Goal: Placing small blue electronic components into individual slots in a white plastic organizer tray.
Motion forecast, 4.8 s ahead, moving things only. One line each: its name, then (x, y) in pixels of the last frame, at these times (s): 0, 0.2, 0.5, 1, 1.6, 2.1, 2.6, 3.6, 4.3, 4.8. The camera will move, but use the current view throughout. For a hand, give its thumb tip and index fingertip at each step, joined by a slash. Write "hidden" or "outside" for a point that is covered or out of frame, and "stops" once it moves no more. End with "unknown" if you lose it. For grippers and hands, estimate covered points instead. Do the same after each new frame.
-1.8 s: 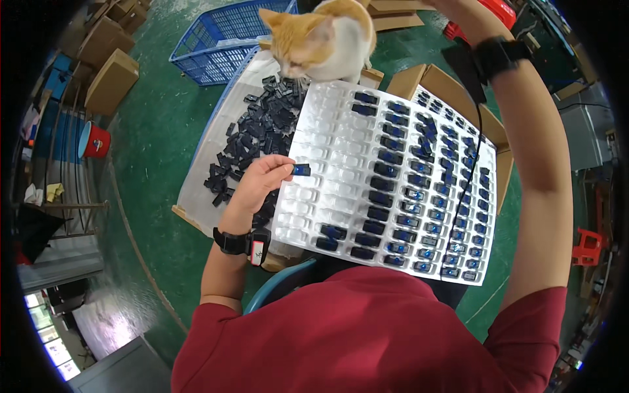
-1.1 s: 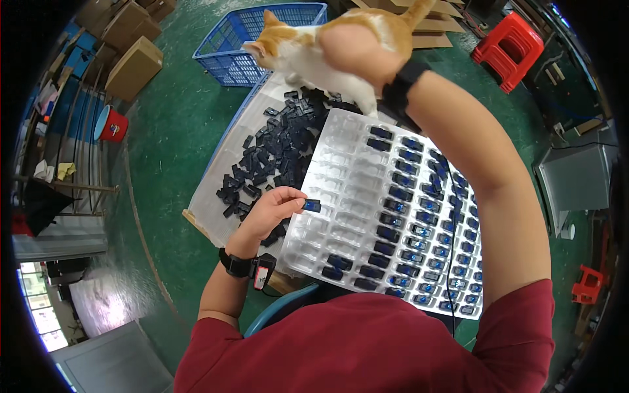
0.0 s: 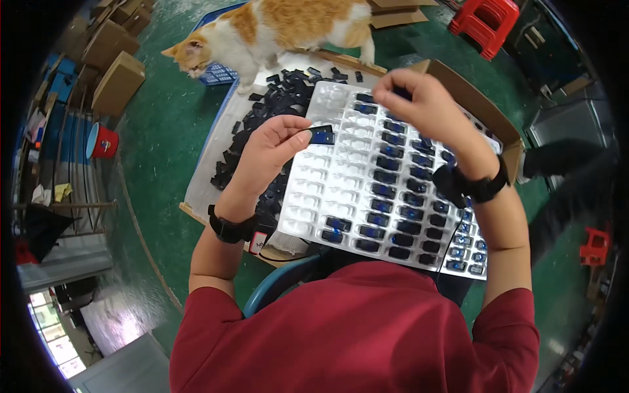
small dark blue component: (320, 135) (355, 149) (372, 157) (370, 152) (369, 147) (379, 186) (374, 197) (256, 104) hidden hidden
wad of blue protective film: (401, 94) (416, 135) (407, 163) (406, 165) (430, 170) (419, 168) (409, 182) (485, 170) (479, 181) (472, 186)
left hand: (307, 135)/(310, 126) (339, 151)/(340, 138) (358, 159)/(358, 147) (360, 158)/(356, 148) (347, 153)/(347, 139) (351, 193)/(366, 192) (359, 201)/(367, 205) (260, 108)/(253, 103) (339, 118)/(339, 108) (367, 111)/(349, 106)
right hand: (379, 97)/(382, 99) (390, 141)/(392, 136) (385, 171)/(388, 156) (383, 167)/(389, 160) (408, 176)/(412, 176) (402, 176)/(391, 174) (383, 204)/(380, 190) (473, 172)/(475, 172) (471, 184)/(472, 181) (462, 189)/(465, 188)

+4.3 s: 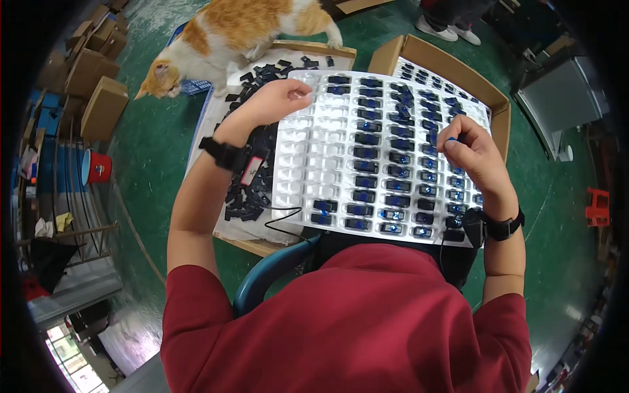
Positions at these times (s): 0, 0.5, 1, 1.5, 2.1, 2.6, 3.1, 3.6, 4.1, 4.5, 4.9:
small dark blue component: (338, 89) (338, 89) (342, 88) (342, 79) (370, 123) (367, 125) (367, 124) (378, 144) (372, 154) (370, 156) hidden
wad of blue protective film: (456, 140) (452, 148) (450, 150) (448, 136) (404, 116) (393, 122) (402, 111) (404, 121) (396, 137) (394, 139) (452, 108)
left hand: (308, 103)/(308, 94) (339, 93)/(321, 92) (334, 83)/(328, 88) (335, 73)/(333, 75) (351, 119)/(354, 113) (359, 130)/(361, 120) (353, 127)/(353, 116) (337, 153)/(353, 148) (341, 164)/(357, 159) (342, 164)/(359, 161) (266, 80)/(261, 78)
right hand: (448, 145)/(449, 142) (441, 152)/(444, 151) (440, 154)/(443, 153) (437, 140)/(441, 140) (387, 128)/(386, 117) (376, 133)/(376, 120) (382, 116)/(385, 117) (389, 134)/(381, 126) (377, 155)/(370, 141) (378, 154)/(380, 146) (431, 110)/(433, 113)

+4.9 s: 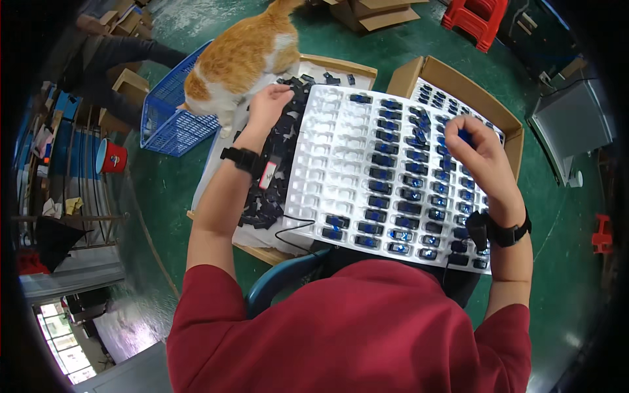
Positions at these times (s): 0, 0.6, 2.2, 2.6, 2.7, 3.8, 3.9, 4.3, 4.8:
small dark blue component: (361, 98) (361, 98) (365, 100) (368, 97) (376, 95) (401, 136) (402, 137) (397, 142) (397, 134)
wad of blue protective film: (466, 138) (482, 153) (490, 165) (465, 149) (452, 143) (421, 142) (421, 145) (411, 147) (448, 134)
left hand: (291, 93)/(287, 91) (247, 50)/(248, 47) (356, 96)/(348, 95) (362, 93)/(359, 96) (365, 93)/(362, 94) (386, 136)/(384, 126) (386, 137)/(384, 126) (388, 139)/(387, 130) (373, 139)/(376, 128)
right hand: (446, 139)/(448, 142) (466, 156)/(468, 158) (477, 166)/(476, 169) (452, 154)/(452, 155) (440, 150)/(435, 147) (405, 145)/(409, 137) (406, 147)/(409, 139) (401, 151)/(400, 140) (425, 142)/(426, 138)

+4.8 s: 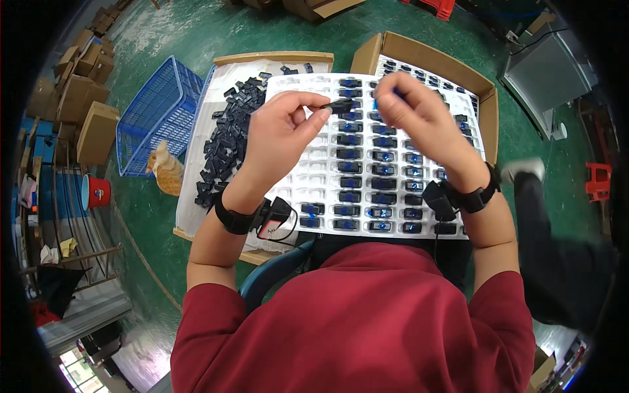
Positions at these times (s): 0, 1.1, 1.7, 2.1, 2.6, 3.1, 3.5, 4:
small dark blue component: (340, 106) (357, 160) (239, 74) hidden hidden hidden hidden hidden
small dark blue component: (350, 103) (350, 103) (350, 103) (350, 103) (350, 103) (350, 103) (350, 103) (364, 109)
wad of blue protective film: (398, 95) (386, 137) (458, 111) (460, 117) (449, 108) (453, 124) (439, 119) (412, 110)
left hand: (324, 119)/(325, 107) (332, 169)/(349, 168) (235, 76)/(234, 76) (230, 73)/(233, 76) (320, 112)/(319, 106) (348, 116)/(329, 117) (344, 108)/(334, 111) (354, 107)/(350, 101)
right hand: (375, 109)/(376, 105) (369, 158)/(369, 148) (450, 112)/(449, 117) (465, 112)/(464, 117) (441, 118)/(442, 115) (444, 133)/(441, 128) (431, 129)/(426, 123) (398, 115)/(393, 110)

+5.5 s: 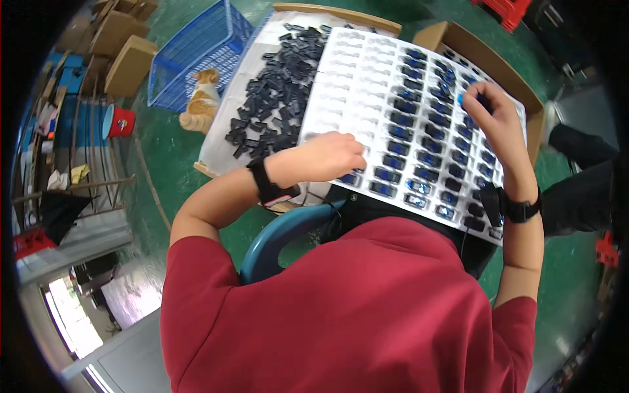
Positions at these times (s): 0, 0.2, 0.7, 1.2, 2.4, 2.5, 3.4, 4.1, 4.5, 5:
small dark blue component: hidden hidden (360, 169) (373, 116) (369, 103) (375, 109) (316, 97) hidden hidden hidden
small dark blue component: hidden hidden hidden (357, 164) (357, 164) (357, 164) (357, 164) hidden hidden (362, 119)
wad of blue protective film: (483, 101) (483, 104) (480, 104) (420, 113) (417, 107) (405, 111) (437, 80) (433, 99) (422, 103) (405, 116)
left hand: (348, 171)/(357, 166) (349, 172)/(355, 166) (351, 171)/(357, 163) (363, 106)/(360, 114) (354, 96)/(354, 107) (359, 98)/(358, 110) (308, 96)/(305, 104) (356, 172)/(359, 166) (353, 170)/(358, 165) (350, 109)/(353, 107)
right hand: (464, 99)/(467, 101) (465, 102)/(468, 106) (463, 102)/(464, 104) (408, 119)/(404, 110) (397, 117)/(401, 107) (391, 119)/(395, 107) (418, 81)/(420, 87) (416, 103)/(420, 103) (407, 112)/(406, 105) (393, 125)/(390, 117)

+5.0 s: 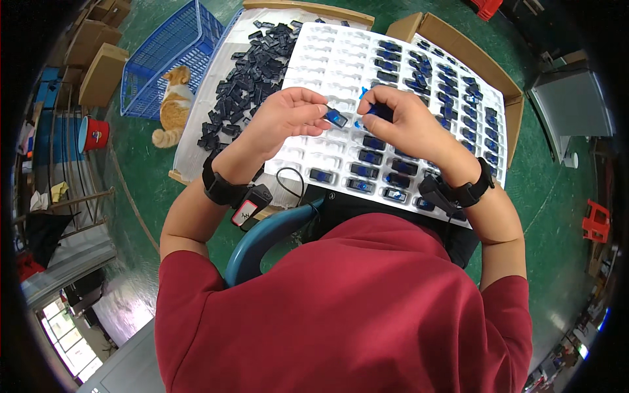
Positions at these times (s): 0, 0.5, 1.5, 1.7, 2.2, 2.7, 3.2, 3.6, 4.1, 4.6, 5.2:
small dark blue component: (321, 176) (321, 176) (321, 176) (321, 176) (339, 179) (332, 182) (335, 177) (342, 122) (351, 126) (350, 132) (363, 126)
wad of blue protective film: (380, 111) (363, 119) (394, 99) (395, 97) (402, 101) (393, 102) (393, 105) (383, 116) (372, 123) (374, 127) (404, 95)
left hand: (323, 107)/(326, 104) (338, 112)/(336, 111) (308, 169)/(302, 164) (311, 187)/(305, 177) (312, 174)/(306, 181) (316, 172)/(309, 175) (321, 174)/(315, 170) (329, 120)/(325, 120) (341, 125)/(334, 124) (343, 125)/(336, 127) (323, 132)/(335, 122)
right hand: (368, 121)/(364, 112) (350, 129)/(355, 117) (374, 101)/(380, 101) (375, 101)/(380, 101) (382, 104)/(386, 102) (374, 106)/(380, 105) (372, 110)/(380, 109) (373, 121)/(366, 114) (363, 138)/(363, 122) (364, 140)/(366, 129) (390, 101)/(387, 100)

